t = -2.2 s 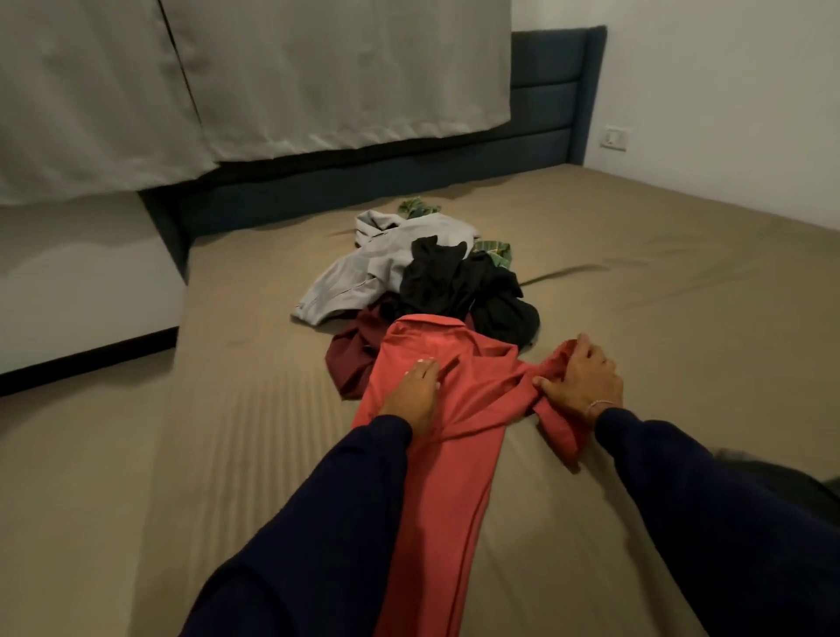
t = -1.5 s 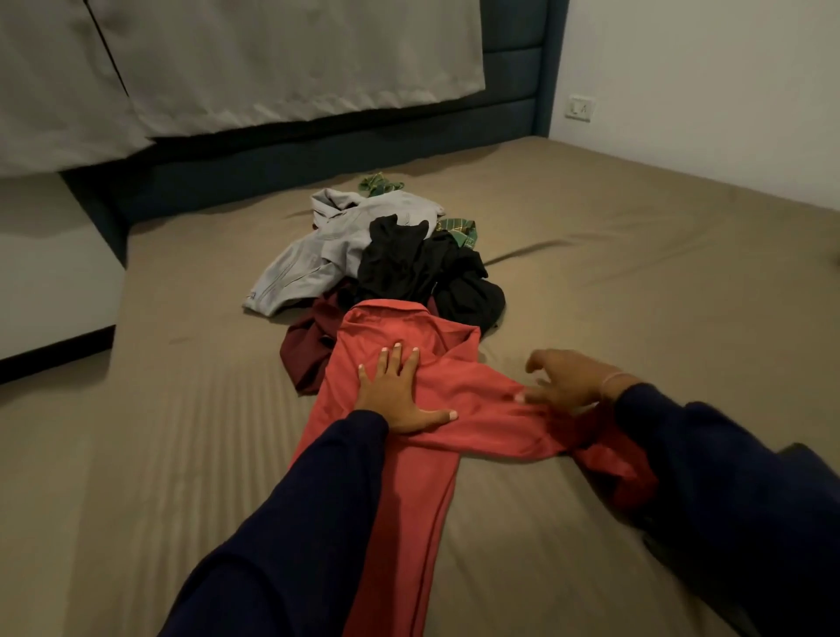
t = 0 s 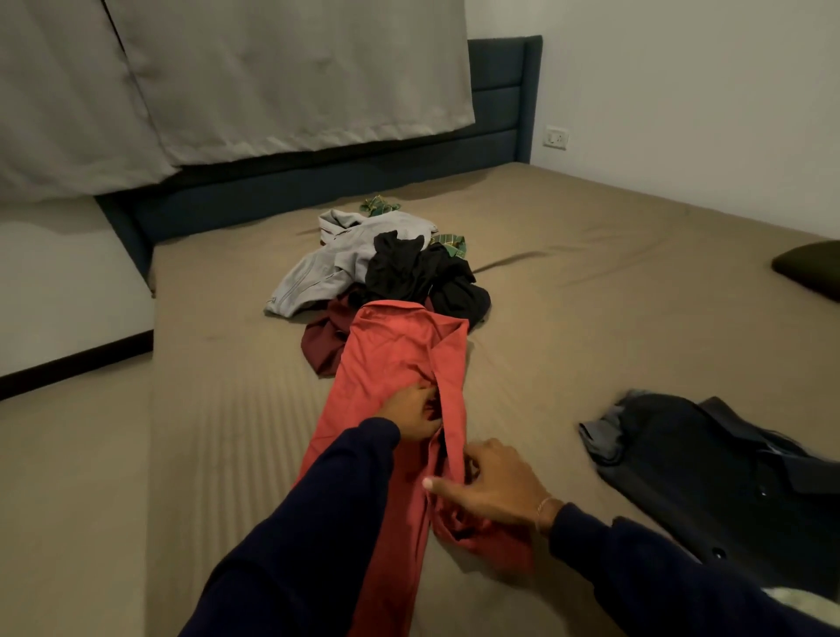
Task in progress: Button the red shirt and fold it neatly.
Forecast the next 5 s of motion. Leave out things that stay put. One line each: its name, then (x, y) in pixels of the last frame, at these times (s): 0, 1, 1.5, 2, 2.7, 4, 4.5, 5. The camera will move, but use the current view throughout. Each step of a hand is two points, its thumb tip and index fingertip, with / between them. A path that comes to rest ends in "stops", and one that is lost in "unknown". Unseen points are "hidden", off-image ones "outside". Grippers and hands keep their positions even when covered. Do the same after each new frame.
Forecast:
red button-up shirt: (400, 453) (414, 450) (398, 485) (398, 508) (379, 534) (350, 520) stops
left hand: (442, 421)/(438, 406) (441, 383)/(457, 385) (473, 394)/(442, 412) (427, 442)/(448, 427) (325, 416)/(362, 408) outside outside outside
right hand: (427, 484)/(462, 488) (505, 398)/(488, 392) (483, 373)/(489, 379) (496, 368)/(502, 390) (312, 455)/(299, 456) (287, 631)/(349, 579) outside outside

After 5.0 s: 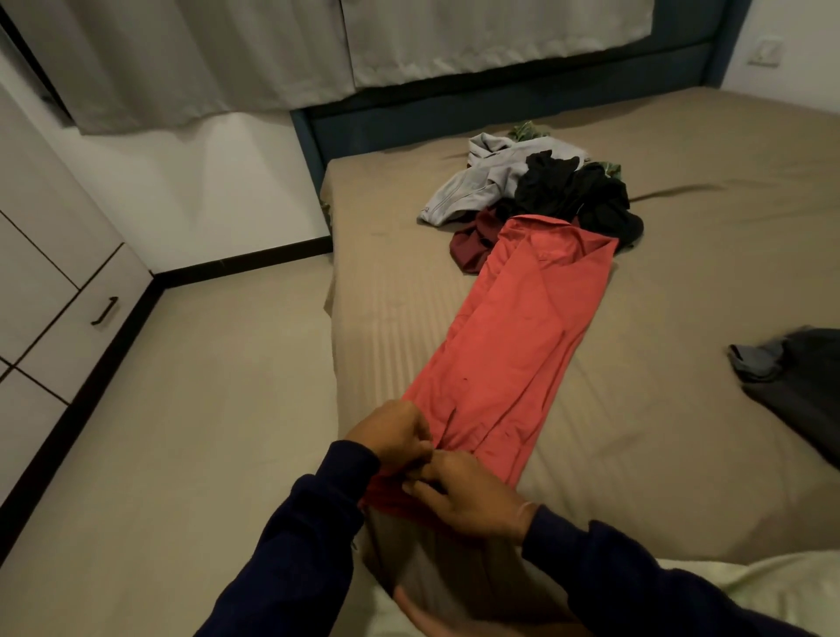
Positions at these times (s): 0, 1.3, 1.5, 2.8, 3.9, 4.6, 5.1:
red button-up shirt: (501, 361) (535, 300) (538, 303) (546, 301) (530, 302) stops
left hand: (429, 444)/(422, 451) (465, 308)/(470, 312) (467, 289)/(483, 299) (551, 287)/(535, 292) (502, 299)/(503, 298) (499, 289)/(474, 289) (469, 325)/(450, 341)
right hand: (407, 478)/(410, 493) (505, 314)/(470, 327) (568, 279)/(519, 298) (558, 309)/(586, 298) (520, 309)/(518, 305) (567, 269)/(568, 278) (534, 365)/(545, 364)

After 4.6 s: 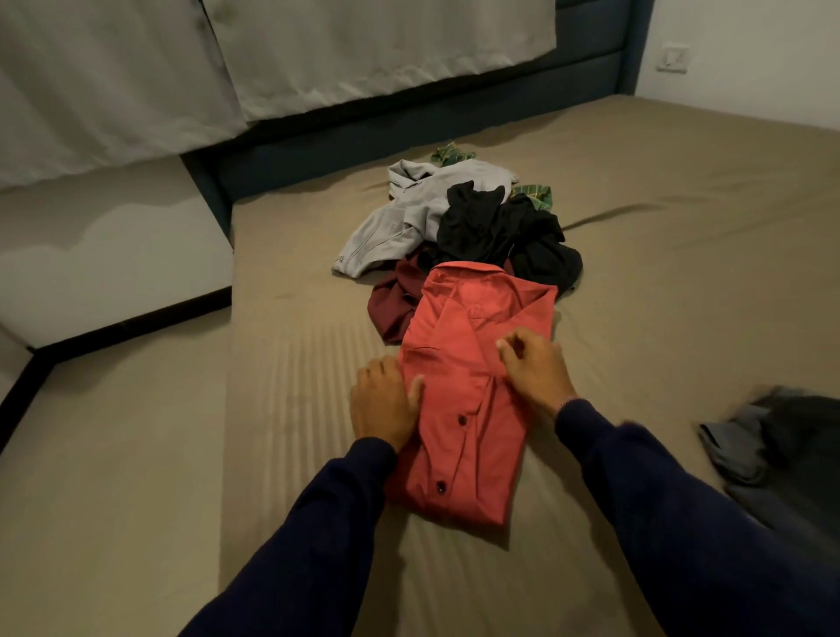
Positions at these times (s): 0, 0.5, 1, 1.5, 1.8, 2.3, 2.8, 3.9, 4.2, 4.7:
red button-up shirt: (470, 384) (464, 390) (462, 424) (475, 441) (481, 445) (480, 447) (483, 454) (484, 439) (484, 441) (498, 486)
left hand: (421, 374)/(392, 374) (389, 426)/(368, 447) (388, 469)/(380, 498) (403, 505)/(395, 537) (401, 507)/(388, 528) (393, 495)/(389, 523) (404, 512)/(380, 515) (419, 447)/(392, 422) (416, 518)/(389, 520) (399, 564)/(387, 532)
right hand: (500, 342)/(502, 353) (472, 484)/(487, 474) (528, 487)/(558, 489) (585, 515)/(581, 531) (609, 501)/(604, 503) (596, 500)/(576, 499) (599, 503)/(615, 482) (542, 441)/(580, 421) (565, 526)/(589, 519) (602, 562)/(610, 518)

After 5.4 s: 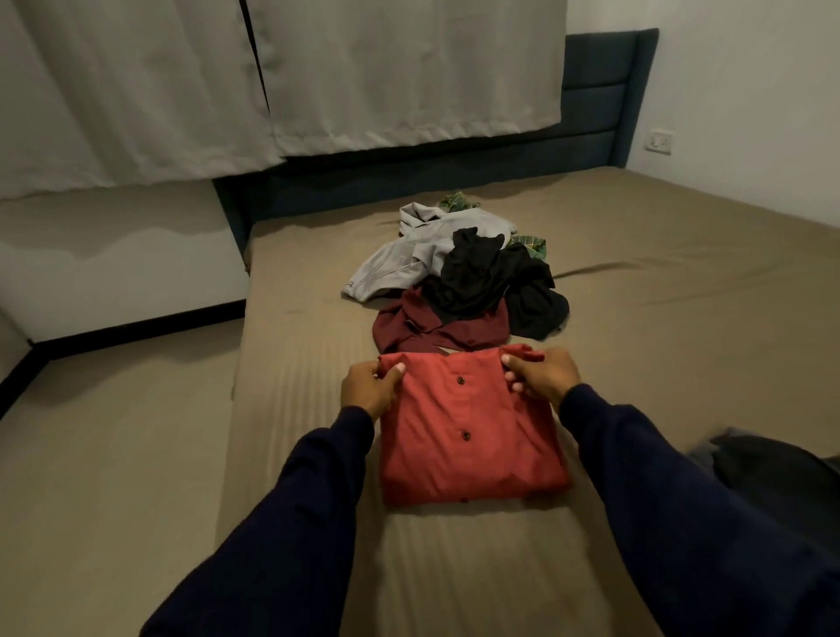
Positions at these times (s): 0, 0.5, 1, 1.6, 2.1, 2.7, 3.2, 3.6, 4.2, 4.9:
red button-up shirt: (469, 427) (468, 450) (471, 444) (474, 449) (465, 449) (464, 447) (465, 439) (483, 361) (442, 499) (487, 519)
left hand: (401, 366)/(398, 382) (409, 383)/(396, 403) (418, 395)/(411, 386) (416, 410)/(412, 394) (417, 409)/(407, 391) (412, 414)/(400, 400) (414, 405)/(408, 391) (430, 341)/(426, 320) (340, 422)/(355, 425) (413, 474)/(415, 452)
right hand: (505, 360)/(509, 372) (508, 375)/(511, 399) (502, 375)/(501, 369) (499, 373)/(502, 386) (501, 378)/(550, 390) (511, 372)/(546, 401) (501, 393)/(518, 382) (512, 353)/(532, 326) (446, 448)/(446, 425) (534, 488)/(543, 452)

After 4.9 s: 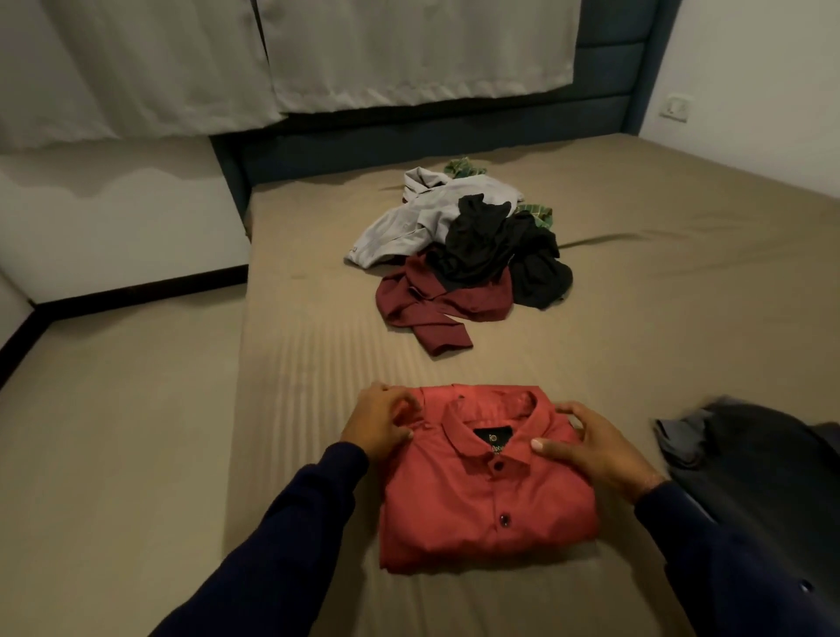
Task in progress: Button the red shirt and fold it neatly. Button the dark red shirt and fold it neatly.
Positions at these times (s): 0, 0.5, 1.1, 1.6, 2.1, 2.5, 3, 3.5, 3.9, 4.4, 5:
red button-up shirt: (483, 478) (483, 479) (475, 455) (473, 452) (470, 453) (553, 418) (839, 516) (717, 434) stops
dark red shirt: (433, 301) (433, 301) (433, 301) (433, 301) (433, 301) (433, 301) (433, 301) (433, 301) (426, 299) (420, 312) (422, 360)
left hand: (415, 432)/(417, 411) (417, 448)/(398, 441) (397, 391)/(392, 390) (440, 430)/(428, 396) (404, 436)/(376, 445) (505, 370)/(499, 355) (761, 416)/(739, 402) (603, 366)/(585, 365) (410, 333)/(410, 338) (370, 307)/(407, 329) (436, 341)/(443, 337)
right hand: (531, 445)/(541, 413) (534, 423)/(536, 416) (512, 391)/(520, 374) (500, 423)/(505, 395) (515, 432)/(530, 430) (610, 434)/(611, 414) outside (728, 432)/(780, 423) (420, 317)/(449, 286) (412, 293)/(422, 321) (462, 289)/(468, 329)

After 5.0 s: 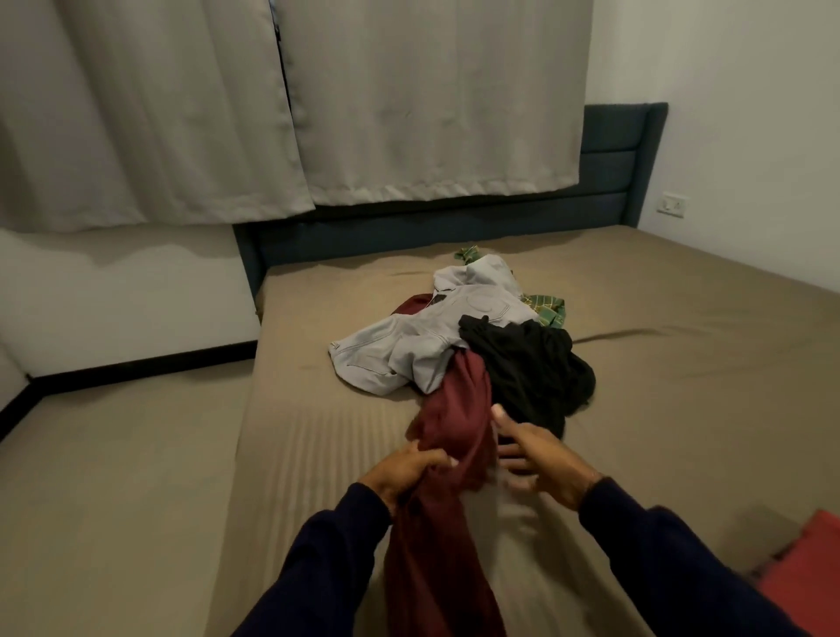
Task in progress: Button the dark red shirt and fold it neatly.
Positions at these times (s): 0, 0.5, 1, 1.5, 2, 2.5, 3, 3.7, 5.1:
dark red shirt: (444, 486) (435, 518) (472, 549) (465, 487) (464, 476) (461, 501) (474, 502) (502, 484) (521, 587)
light grey garment: (420, 335) (420, 335) (420, 335) (425, 341) (445, 313) (441, 320) stops
black garment: (532, 368) (532, 368) (532, 368) (530, 361) (534, 326) (543, 339) stops
green plaid garment: (545, 310) (545, 310) (545, 310) (545, 310) (472, 261) (556, 306) stops
left hand: (463, 472)/(469, 464) (415, 442)/(450, 475) (440, 557)/(443, 546) (449, 465)/(431, 474) (444, 459)/(435, 467) (449, 451)/(445, 458) (416, 504)/(415, 504) (508, 535)/(514, 525) (508, 526)/(476, 476)
right hand: (491, 410)/(495, 450) (428, 508)/(424, 503) (488, 433)/(502, 422) (443, 388)/(461, 372) (462, 341)/(468, 339) (455, 409)/(464, 416) (506, 339)/(510, 335) (502, 551)/(476, 487) outside

